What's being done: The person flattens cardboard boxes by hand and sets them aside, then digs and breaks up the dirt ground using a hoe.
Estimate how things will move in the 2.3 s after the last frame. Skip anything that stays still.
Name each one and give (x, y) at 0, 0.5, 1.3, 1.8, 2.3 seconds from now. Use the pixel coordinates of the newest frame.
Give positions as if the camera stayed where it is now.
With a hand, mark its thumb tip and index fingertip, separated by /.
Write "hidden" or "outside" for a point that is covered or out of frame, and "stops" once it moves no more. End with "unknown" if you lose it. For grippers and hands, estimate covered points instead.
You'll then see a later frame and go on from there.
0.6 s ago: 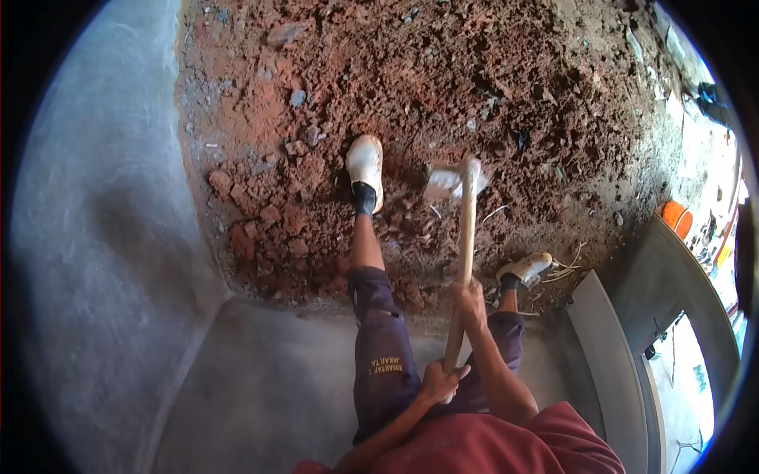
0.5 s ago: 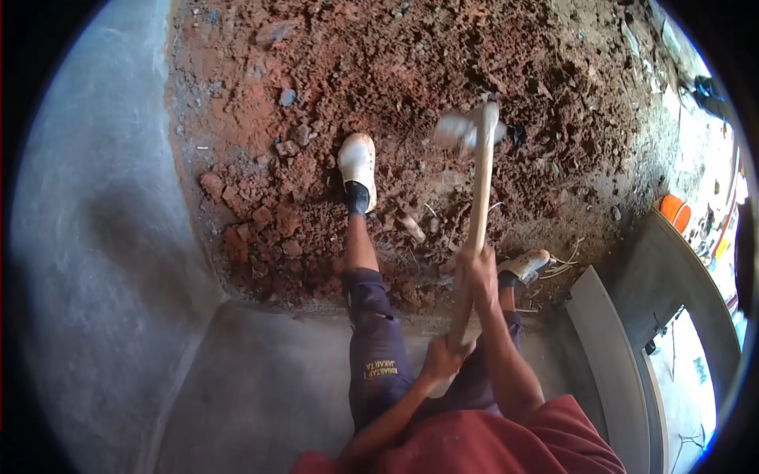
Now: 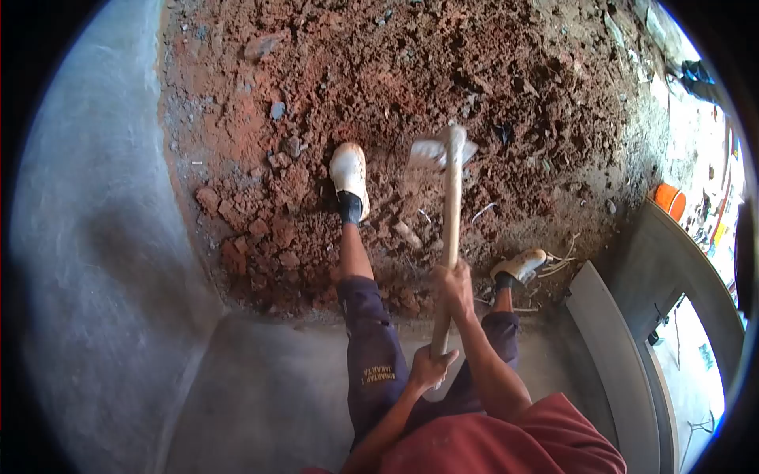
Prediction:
hoe with wooden handle: (452, 223) (457, 243) (534, 178) (548, 266) (638, 348)
left hand: (455, 348)/(448, 357) (461, 364)/(450, 374) (504, 297)/(491, 301) (480, 365)/(485, 349) (653, 325)/(638, 284)
right hand: (439, 266)/(441, 265) (446, 283)/(445, 285) (517, 214)/(516, 220) (529, 287)/(527, 289) (641, 342)/(638, 342)

